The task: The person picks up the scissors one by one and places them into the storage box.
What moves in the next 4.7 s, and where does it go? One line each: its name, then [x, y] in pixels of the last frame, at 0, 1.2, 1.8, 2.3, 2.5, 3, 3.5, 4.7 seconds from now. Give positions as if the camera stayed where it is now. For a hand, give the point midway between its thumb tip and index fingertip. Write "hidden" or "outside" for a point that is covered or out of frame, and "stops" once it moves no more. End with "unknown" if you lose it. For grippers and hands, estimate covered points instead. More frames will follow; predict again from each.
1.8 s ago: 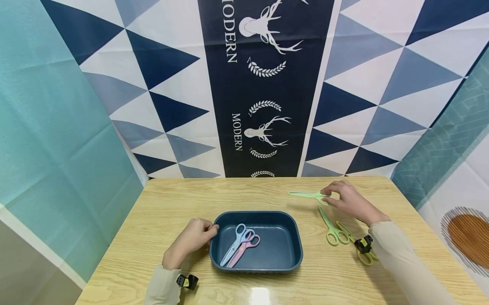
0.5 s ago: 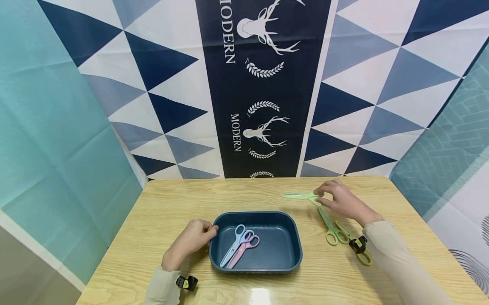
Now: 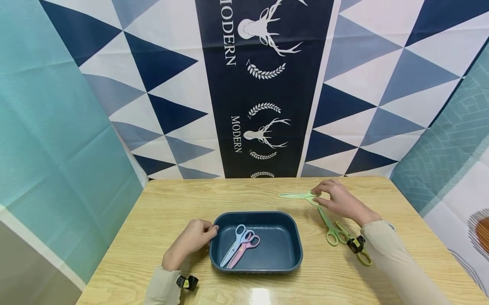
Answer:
light green scissors: [302, 197] [295, 198] [291, 200] [288, 202] [285, 203] [280, 206] [277, 210] [265, 216]
right hand: [321, 197] [313, 197] [310, 200] [306, 202] [304, 203] [299, 204] [297, 207] [284, 211]

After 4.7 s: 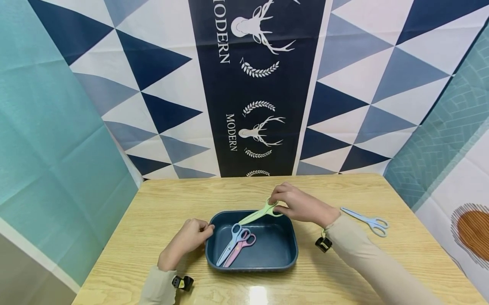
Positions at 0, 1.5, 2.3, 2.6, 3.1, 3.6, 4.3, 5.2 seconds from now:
light green scissors: [261, 213] [247, 219] [241, 223] [238, 224] [234, 228] [231, 232] [231, 238] [232, 241]
right hand: [279, 209] [264, 212] [258, 215] [255, 216] [251, 219] [248, 223] [246, 230] [248, 234]

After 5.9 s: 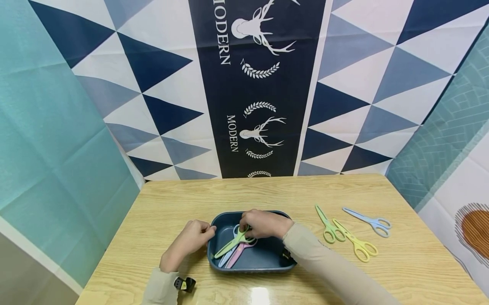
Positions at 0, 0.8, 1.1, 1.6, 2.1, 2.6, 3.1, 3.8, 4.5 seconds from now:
right hand: [250, 235] [249, 229] [249, 223] [262, 213] [276, 206] [298, 203] [322, 201] [354, 199] [382, 202]

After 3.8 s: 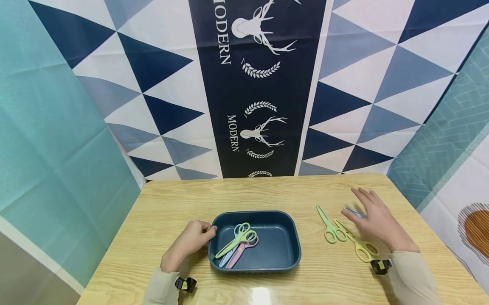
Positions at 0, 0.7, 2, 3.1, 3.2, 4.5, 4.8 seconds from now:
light blue scissors: [356, 213] [356, 213] [369, 219] [369, 217] [369, 217] [369, 215] [367, 212]
right hand: [356, 199] [384, 202] [390, 222] [388, 224] [388, 224] [388, 220] [386, 217]

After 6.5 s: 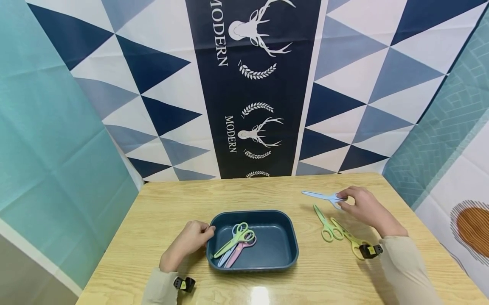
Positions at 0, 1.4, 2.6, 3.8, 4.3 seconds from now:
light blue scissors: [327, 197] [311, 191] [282, 192] [263, 200] [256, 204]
right hand: [345, 201] [328, 192] [300, 192] [281, 197] [275, 198]

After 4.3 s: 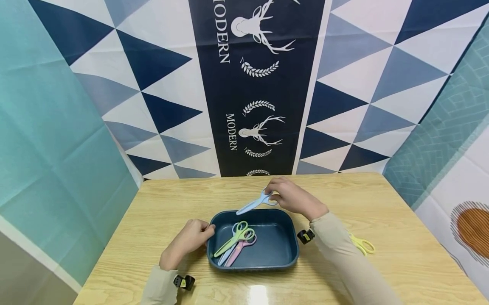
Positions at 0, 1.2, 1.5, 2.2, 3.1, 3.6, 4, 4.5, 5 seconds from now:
light blue scissors: [257, 202] [248, 219] [246, 222] [242, 230] [240, 239] [241, 242] stops
right hand: [276, 197] [264, 207] [263, 209] [256, 217] [252, 226] [252, 230] [252, 230] stops

